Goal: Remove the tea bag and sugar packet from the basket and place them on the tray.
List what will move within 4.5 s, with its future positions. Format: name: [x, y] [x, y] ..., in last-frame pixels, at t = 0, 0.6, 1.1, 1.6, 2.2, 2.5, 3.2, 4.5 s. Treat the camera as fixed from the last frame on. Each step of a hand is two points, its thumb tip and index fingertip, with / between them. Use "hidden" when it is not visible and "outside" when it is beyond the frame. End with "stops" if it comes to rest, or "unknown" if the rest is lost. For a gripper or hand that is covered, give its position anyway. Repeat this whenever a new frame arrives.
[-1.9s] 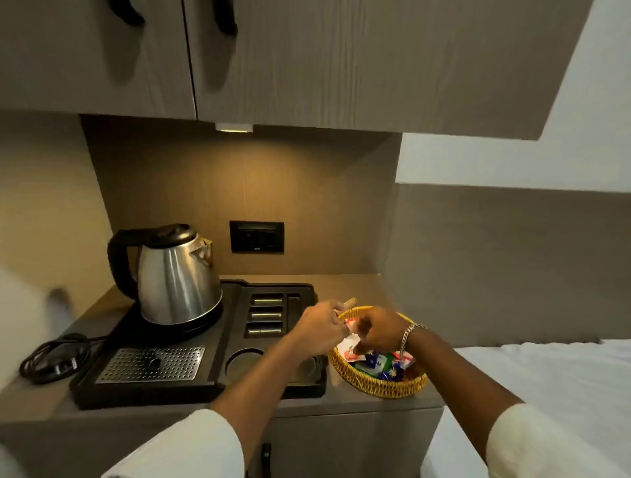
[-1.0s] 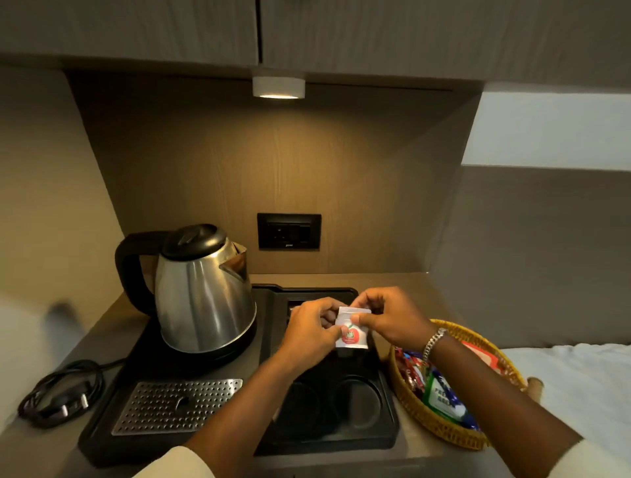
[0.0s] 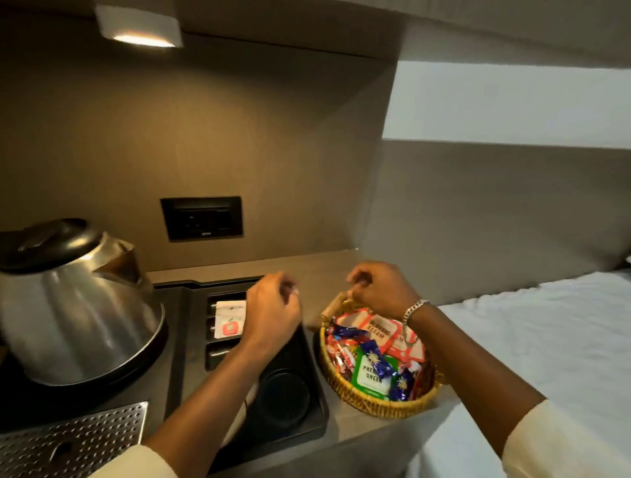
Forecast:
orange Classic Assam tea bags: [383, 330] [388, 330] [350, 274] [241, 271] [231, 290] stops
blue creamer sachets: [377, 359] [377, 359] [377, 359] [377, 359] [377, 359] [377, 359] [374, 354] [242, 347]
left hand: [301, 291]/[305, 283] [368, 328]/[370, 307] [337, 274]/[335, 269] [224, 270]/[223, 263] [217, 280]/[213, 266] [284, 267]/[291, 262] [344, 342]/[343, 328] [223, 333]/[231, 328]
right hand: [357, 296]/[355, 288] [379, 329]/[384, 305] [355, 266]/[353, 240] [257, 278]/[253, 260] [266, 285]/[266, 264] [331, 281]/[328, 276] [369, 364]/[372, 344] [248, 327]/[253, 341]

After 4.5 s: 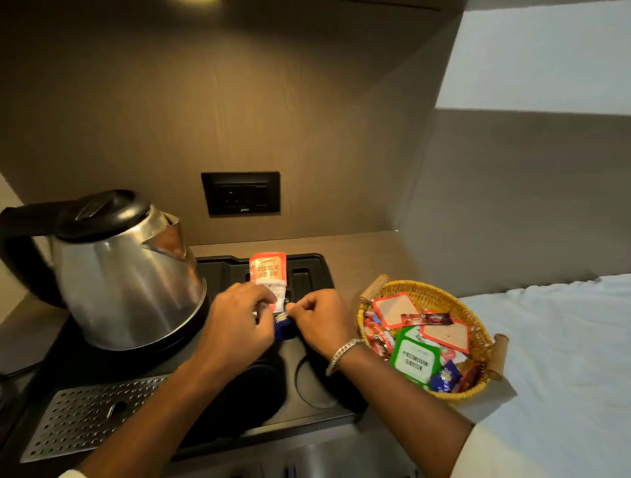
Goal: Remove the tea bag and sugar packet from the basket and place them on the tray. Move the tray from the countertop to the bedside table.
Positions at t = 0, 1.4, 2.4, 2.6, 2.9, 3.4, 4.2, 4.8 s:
white sugar packets with red logo: [276, 296] [276, 296] [276, 296] [276, 296] [276, 296] [276, 296] [271, 324] [283, 404]
orange Classic Assam tea bags: [268, 269] [268, 269] [268, 269] [268, 269] [268, 269] [268, 269] [269, 292] [275, 354]
blue creamer sachets: [282, 323] [280, 325] [280, 325] [280, 325] [280, 325] [280, 325] [277, 356] [303, 463]
red coffee stick sachets: [426, 318] [441, 272] [309, 302] [306, 291] [304, 300] [300, 304] [303, 333] [339, 431]
black plastic tray: [197, 350] [197, 350] [197, 350] [197, 350] [197, 350] [206, 353] [203, 391] outside
steel electric kettle: [126, 271] [126, 271] [126, 271] [126, 271] [126, 271] [126, 271] [129, 288] [65, 393]
left hand: [265, 309]/[273, 305] [386, 329]/[393, 331] [284, 297]/[309, 249] [282, 291]/[306, 254] [230, 326]/[253, 307] [57, 353]/[67, 326] [26, 392]/[34, 361] outside
right hand: [288, 304]/[293, 319] [446, 288]/[443, 293] [318, 306]/[322, 305] [317, 301]/[320, 304] [315, 301]/[323, 309] [326, 365]/[347, 343] [323, 362]/[343, 386] [393, 470]/outside

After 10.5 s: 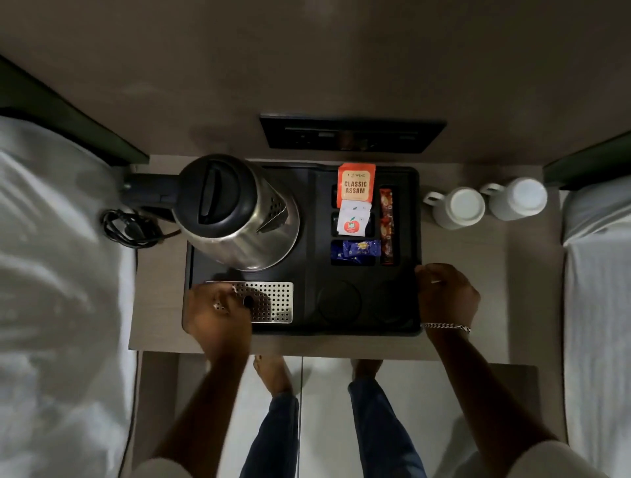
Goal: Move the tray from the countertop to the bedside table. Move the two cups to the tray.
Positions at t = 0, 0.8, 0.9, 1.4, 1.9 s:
white cup: [459, 208] [464, 207] [466, 209] [369, 276] [341, 304]
white cup: [519, 199] [514, 198] [515, 199] [428, 276] [389, 291]
left hand: [233, 298]/[237, 289] [465, 235]/[461, 181] [468, 235]/[462, 184] [381, 304]/[360, 251] [346, 329]/[341, 277]
right hand: [424, 267]/[427, 269] [492, 214]/[522, 180] [493, 210]/[526, 182] [406, 296]/[435, 254] [370, 308]/[401, 274]

